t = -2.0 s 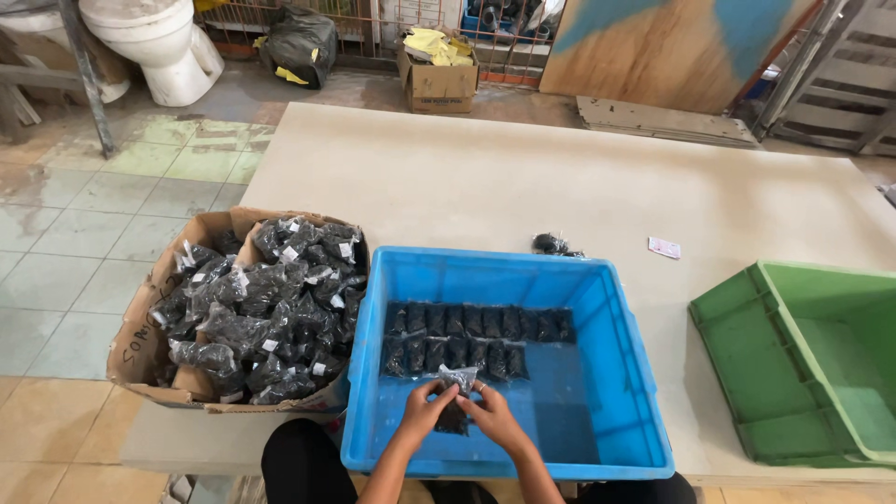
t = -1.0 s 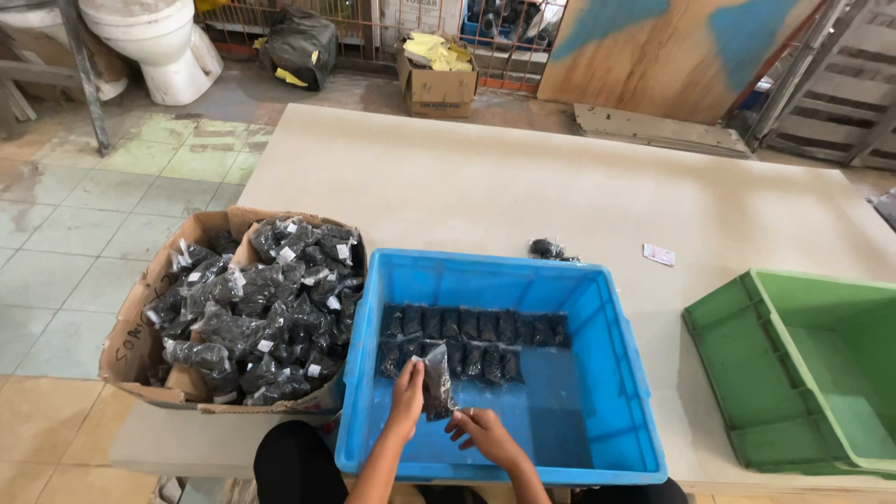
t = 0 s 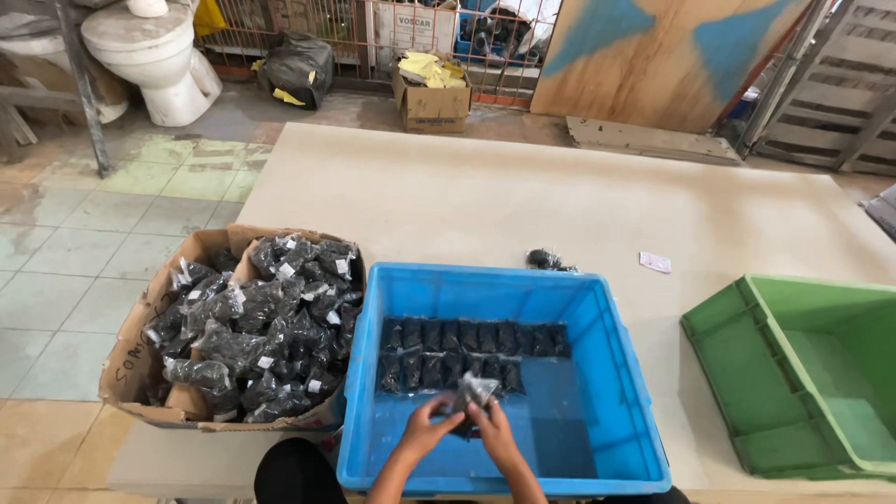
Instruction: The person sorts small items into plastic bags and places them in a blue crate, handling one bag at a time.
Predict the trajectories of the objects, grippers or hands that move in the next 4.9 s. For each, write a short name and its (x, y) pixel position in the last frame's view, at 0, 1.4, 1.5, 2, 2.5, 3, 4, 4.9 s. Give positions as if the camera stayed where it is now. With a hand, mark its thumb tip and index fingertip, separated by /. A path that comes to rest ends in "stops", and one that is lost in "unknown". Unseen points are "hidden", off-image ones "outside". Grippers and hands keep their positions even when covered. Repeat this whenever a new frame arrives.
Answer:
clear bag of small black parts: (472, 403) (457, 346) (455, 347) (459, 349) (448, 354) (453, 359) (446, 362) (456, 375)
left hand: (472, 416)/(462, 396) (451, 352)/(457, 339) (442, 348)/(452, 338) (452, 345)/(449, 336) (443, 355)/(442, 343) (446, 362)/(448, 349) (456, 376)/(440, 361) (467, 397)/(448, 379)
right hand: (468, 406)/(468, 396) (448, 383)/(473, 334) (448, 384)/(474, 333) (446, 386)/(473, 328) (440, 394)/(465, 336) (445, 390)/(465, 342) (446, 392)/(463, 354) (465, 370)/(462, 374)

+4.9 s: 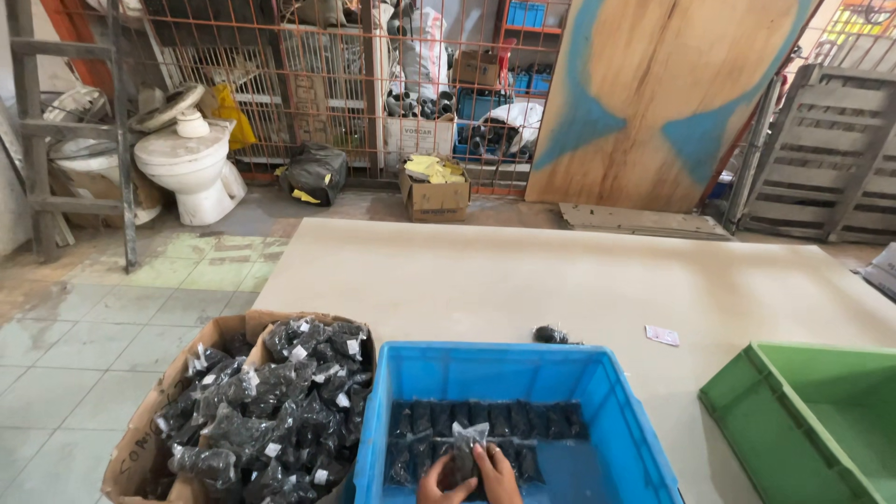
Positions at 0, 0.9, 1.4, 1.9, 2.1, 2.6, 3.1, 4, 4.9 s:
clear bag of small black parts: (466, 455) (462, 455) (512, 448) (545, 451) (545, 456) (546, 460) stops
clear bag of small black parts: hidden hidden hidden hidden hidden hidden (324, 436) (367, 424) (468, 464)
left hand: (478, 482)/(458, 463) (474, 499)/(464, 482) (520, 480)/(512, 423) outside/(555, 462) outside/(545, 478) (506, 460)/(493, 434) (353, 469)/(309, 425) (330, 440)/(356, 432) (474, 453)/(470, 452)
right hand: (476, 451)/(473, 457) (458, 476)/(470, 447) (519, 486)/(510, 423) (532, 456)/(534, 427) (548, 487)/(540, 433) (492, 453)/(519, 395) (320, 437)/(321, 401) (361, 440)/(381, 421) (479, 484)/(473, 471)

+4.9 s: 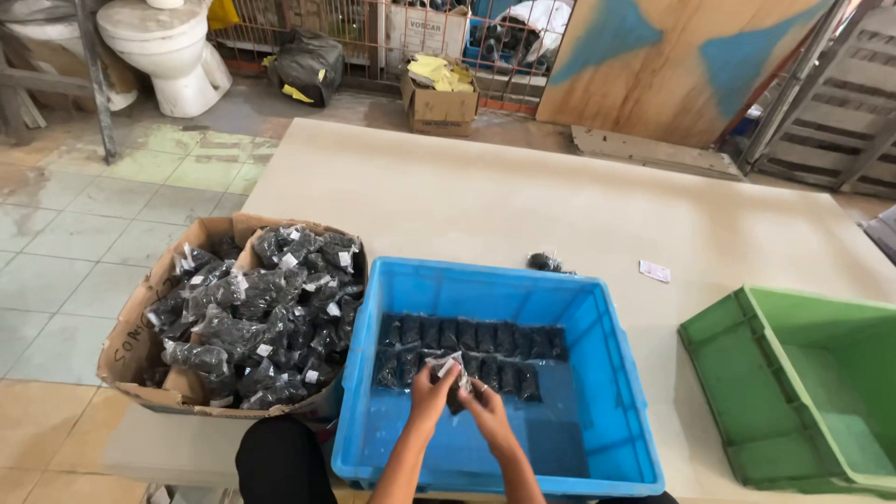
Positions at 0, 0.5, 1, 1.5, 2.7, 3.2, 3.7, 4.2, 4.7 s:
clear bag of small black parts: (452, 381) (451, 381) (447, 380) (452, 389) (435, 364) (433, 360) (441, 367) (459, 384) (467, 386)
left hand: (459, 371)/(455, 369) (451, 357)/(452, 360) (460, 363)/(450, 342) (452, 368)/(457, 377) (440, 360)/(436, 354) (438, 359)/(432, 351) (442, 359)/(443, 353) (473, 390)/(457, 366) (473, 413)/(464, 397)
right hand: (462, 399)/(457, 387) (458, 385)/(451, 378) (466, 364)/(462, 367) (472, 368)/(467, 377) (454, 399)/(451, 380) (480, 392)/(472, 395) (470, 395)/(472, 417) (472, 380)/(463, 382) (494, 380)/(483, 383)

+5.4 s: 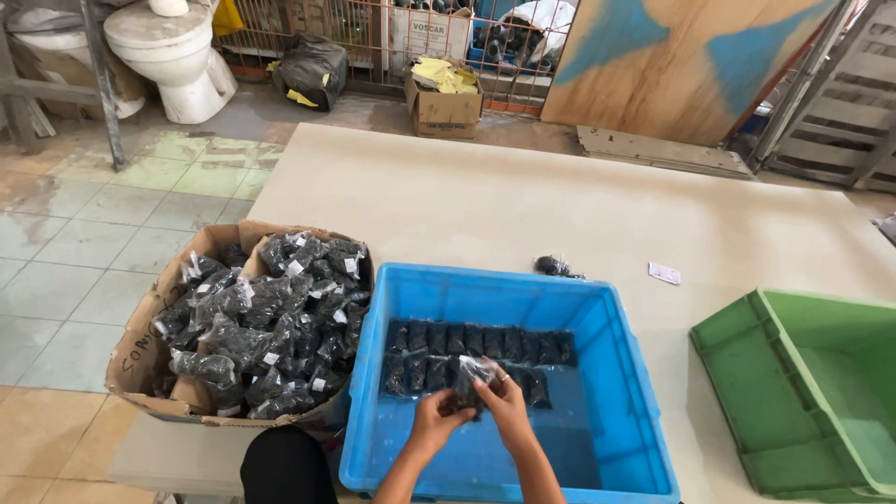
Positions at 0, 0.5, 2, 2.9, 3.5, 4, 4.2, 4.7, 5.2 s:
clear bag of small black parts: (472, 384) (465, 389) (510, 387) (560, 384) stops
left hand: (480, 416)/(475, 401) (474, 402)/(471, 388) (508, 411)/(513, 374) (581, 403)/(572, 375) (530, 412)/(540, 399) (414, 389)/(413, 345) (351, 371)/(328, 335) (282, 383)/(280, 369) (272, 377)/(280, 364)
right hand: (479, 387)/(481, 367) (483, 388)/(473, 388) (493, 431)/(504, 371) (556, 376)/(556, 373) (531, 386)/(541, 343) (395, 379)/(414, 333) (330, 371)/(346, 322) (281, 380)/(274, 364) (269, 381)/(274, 383)

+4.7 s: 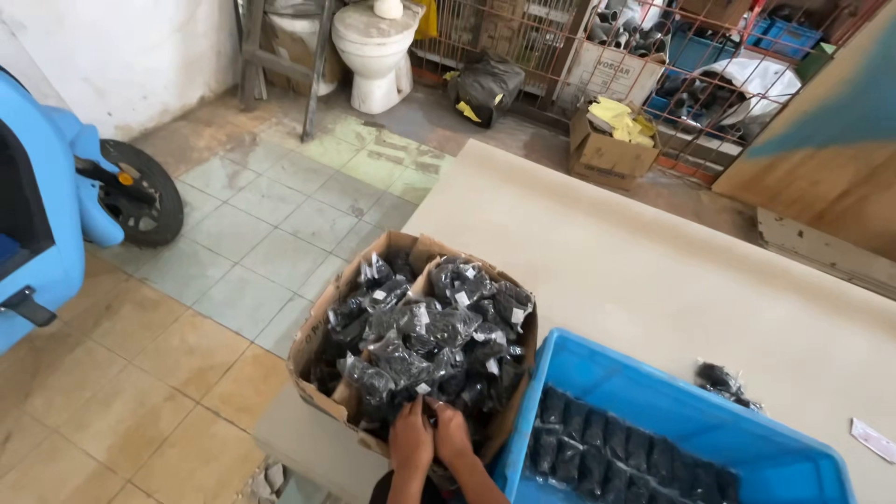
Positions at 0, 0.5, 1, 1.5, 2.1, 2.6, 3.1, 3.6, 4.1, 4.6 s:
clear bag of small black parts: (428, 412) (427, 409) (589, 437) (648, 483) (626, 493) (654, 503) outside outside (635, 503) (633, 501)
left hand: (424, 417)/(421, 399) (425, 414)/(434, 403) (582, 426)/(578, 419) (662, 502)/(659, 491) outside/(630, 481) outside outside outside outside/(636, 502) outside/(635, 497)
right hand: (427, 417)/(422, 396) (424, 420)/(427, 424) (582, 468)/(611, 424) outside/(650, 493) outside/(627, 493) outside/(685, 489) outside outside/(674, 485) outside/(631, 492) outside/(628, 499)

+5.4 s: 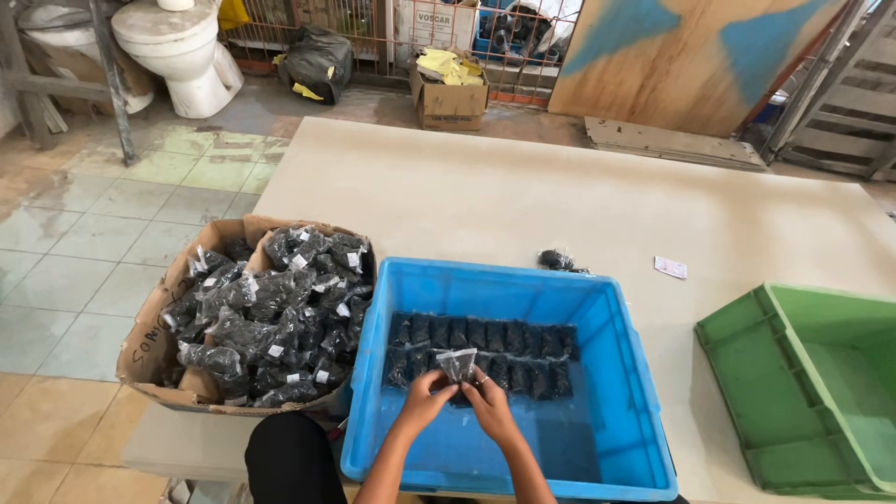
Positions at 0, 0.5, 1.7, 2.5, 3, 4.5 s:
clear bag of small black parts: (458, 374) (459, 382) (457, 371) (441, 382) (446, 382) (452, 382)
left hand: (462, 390)/(466, 377) (462, 396)/(465, 391) (464, 403)/(461, 376) (435, 363)/(445, 370) (442, 369)/(444, 366) (459, 383)/(456, 375)
right hand: (464, 387)/(459, 369) (463, 396)/(467, 373) (465, 402)/(467, 371) (448, 402)/(459, 369) (457, 400)/(456, 376) (467, 403)/(465, 390)

